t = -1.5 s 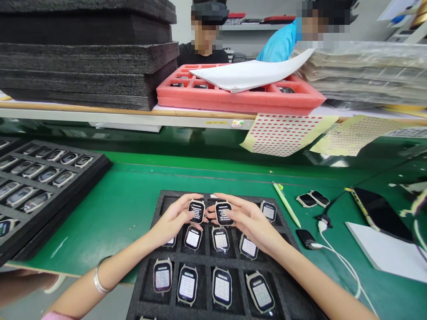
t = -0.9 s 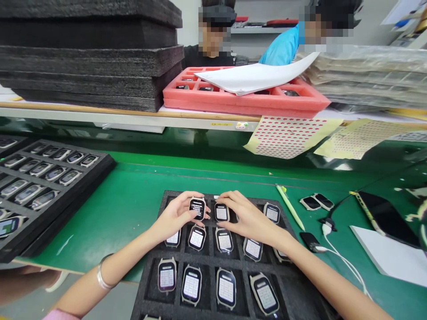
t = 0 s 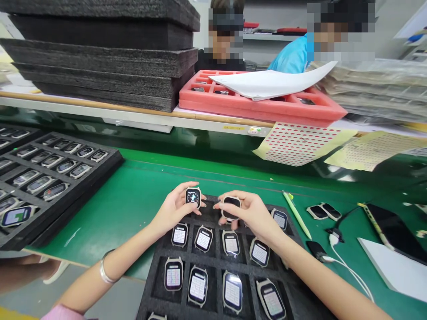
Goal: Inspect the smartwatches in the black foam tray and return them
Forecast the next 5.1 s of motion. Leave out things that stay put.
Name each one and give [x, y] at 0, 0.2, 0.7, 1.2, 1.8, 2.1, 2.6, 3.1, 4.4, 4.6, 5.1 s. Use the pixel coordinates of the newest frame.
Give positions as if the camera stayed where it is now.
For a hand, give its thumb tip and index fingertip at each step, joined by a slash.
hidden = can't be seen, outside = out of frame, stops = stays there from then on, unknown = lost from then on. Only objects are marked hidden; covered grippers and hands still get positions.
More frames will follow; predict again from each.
silver smartwatch: [193, 198] [194, 200] [193, 205] [192, 209] [192, 208] [192, 209] [192, 210] [191, 211] [197, 210] stops
silver smartwatch: [231, 208] [228, 209] [231, 213] [229, 214] [229, 213] [229, 213] [230, 215] [230, 216] [225, 214] [224, 219] [226, 217]
left hand: [200, 203]/[199, 184] [201, 204]/[200, 185] [204, 208]/[203, 192] [201, 211]/[203, 198] [201, 212]/[204, 199] [200, 213]/[203, 202] [200, 213]/[203, 201] [199, 213]/[203, 200] [206, 217]/[208, 199] [203, 219]/[208, 205] [203, 217]/[207, 200]
right hand: [218, 204]/[215, 200] [229, 204]/[218, 189] [235, 214]/[221, 195] [232, 213]/[220, 200] [231, 212]/[220, 199] [232, 212]/[220, 199] [231, 215]/[219, 202] [233, 215]/[220, 204] [231, 214]/[220, 194] [227, 222]/[217, 204] [231, 221]/[219, 204]

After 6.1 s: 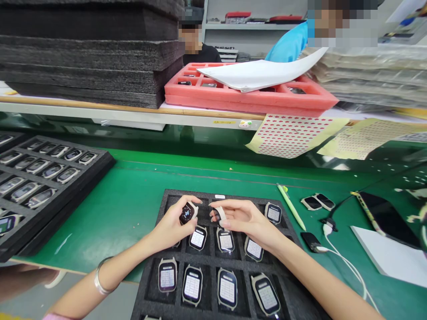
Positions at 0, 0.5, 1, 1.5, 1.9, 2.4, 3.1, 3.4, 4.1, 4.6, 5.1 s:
silver smartwatch: [187, 213] [187, 213] [187, 212] [193, 208] [194, 210] [192, 209] [203, 179] [221, 153] [229, 168] stops
silver smartwatch: [218, 216] [218, 216] [219, 215] [220, 211] [221, 210] [219, 211] [231, 177] [271, 151] [271, 163] [268, 164] [267, 165]
left hand: [194, 218]/[201, 203] [192, 218]/[199, 202] [193, 217]/[199, 201] [197, 213]/[201, 193] [194, 211]/[201, 194] [199, 215]/[201, 194] [215, 183]/[213, 169] [236, 158]/[235, 140] [240, 173]/[245, 154] [240, 175]/[246, 158] [241, 174]/[245, 154]
right hand: [222, 224]/[211, 205] [221, 224]/[211, 206] [222, 223]/[213, 205] [224, 209]/[212, 196] [223, 209]/[213, 193] [222, 209]/[212, 192] [239, 177]/[226, 164] [284, 152]/[266, 134] [279, 168]/[266, 147] [273, 173]/[263, 150] [271, 174]/[261, 149]

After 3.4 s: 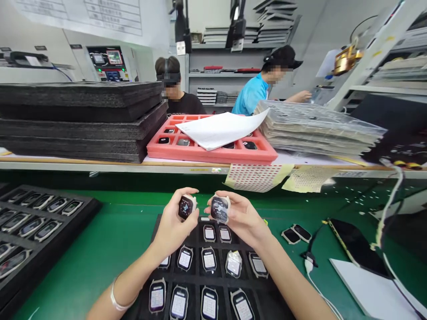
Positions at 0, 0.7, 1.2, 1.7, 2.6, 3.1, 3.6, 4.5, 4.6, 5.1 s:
silver smartwatch: [187, 207] [193, 221] [194, 224] [194, 223] [195, 224] [193, 222] [192, 221] [191, 226] [191, 225] [191, 228]
silver smartwatch: [220, 209] [218, 221] [217, 222] [217, 222] [220, 226] [224, 228] [220, 219] [219, 226] stops
left hand: [199, 211]/[198, 194] [203, 225]/[205, 208] [203, 227]/[206, 211] [204, 225]/[205, 208] [205, 227]/[207, 208] [204, 227]/[204, 207] [194, 217]/[197, 207] [192, 229]/[197, 214] [192, 229]/[196, 214] [197, 227]/[197, 218]
right hand: [227, 212]/[217, 193] [223, 227]/[216, 206] [220, 230]/[214, 208] [219, 231]/[213, 207] [221, 235]/[214, 211] [227, 235]/[218, 211] [226, 211]/[215, 200] [219, 223]/[213, 203] [222, 221]/[213, 202] [227, 217]/[213, 204]

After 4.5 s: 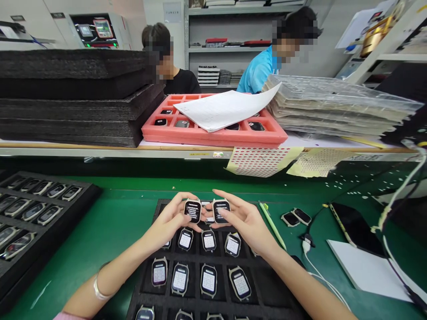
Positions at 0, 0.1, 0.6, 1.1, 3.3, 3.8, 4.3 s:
silver smartwatch: [192, 212] [191, 210] [192, 214] [191, 215] hidden hidden [162, 218]
right hand: [221, 208]/[215, 188] [224, 206]/[215, 187] [231, 202]/[215, 189] [230, 204]/[217, 189] unknown

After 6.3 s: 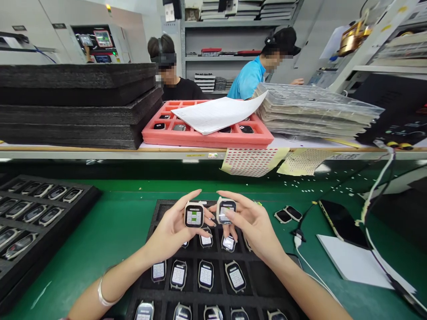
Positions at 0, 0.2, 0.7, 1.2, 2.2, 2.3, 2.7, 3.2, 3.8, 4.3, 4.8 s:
silver smartwatch: [194, 215] [194, 214] [192, 210] [190, 212] [167, 209] [168, 207] [167, 210] [166, 216] stops
silver smartwatch: [226, 211] [226, 212] [223, 209] [221, 213] [181, 208] [182, 213] [186, 217] [186, 217] [186, 217] [186, 217] hidden
silver smartwatch: [206, 215] [206, 215] [206, 215] [206, 215] [206, 215] [206, 215] [206, 215] [207, 216] [196, 195] [196, 196] [199, 203]
silver smartwatch: [220, 214] [220, 214] [220, 214] [220, 214] [220, 214] [220, 214] [220, 214] [219, 217] [226, 185] [223, 192] [225, 200]
left hand: [203, 225]/[203, 189] [200, 216]/[202, 189] [203, 220]/[197, 184] [201, 212]/[201, 189] [173, 218]/[169, 190] [172, 216]/[173, 196] [177, 215]/[178, 208] [206, 222]/[207, 214] [204, 202]/[202, 190] [201, 199]/[206, 185] [205, 204]/[206, 191]
right hand: [224, 210]/[218, 192] [226, 209]/[218, 192] [222, 220]/[216, 188] [225, 209]/[215, 193] [180, 220]/[178, 204] [181, 222]/[178, 205] [223, 217]/[219, 208] [222, 224]/[218, 212] [244, 197]/[231, 185] [226, 199]/[224, 178] [230, 194]/[222, 183]

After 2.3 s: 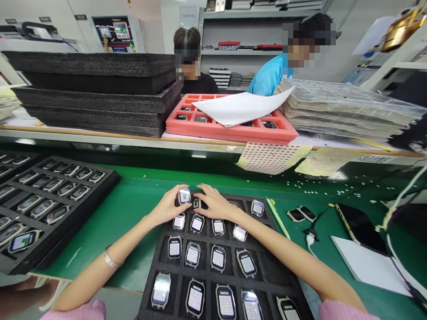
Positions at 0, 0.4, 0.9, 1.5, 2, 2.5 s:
silver smartwatch: [184, 196] [182, 200] [180, 204] stops
silver smartwatch: hidden [219, 207] [222, 209] [218, 187] [220, 186] [224, 191]
silver smartwatch: hidden [233, 208] [236, 212] [260, 183] [254, 185] [253, 191]
left hand: [191, 204]/[191, 186] [194, 204]/[194, 198] [220, 213]/[221, 206] [224, 192]/[221, 182] [224, 188]/[228, 176] [230, 192]/[231, 181]
right hand: [197, 211]/[194, 195] [238, 210]/[234, 202] [236, 217]/[232, 206] [266, 191]/[251, 179] [251, 190]/[247, 170] [254, 186]/[245, 175]

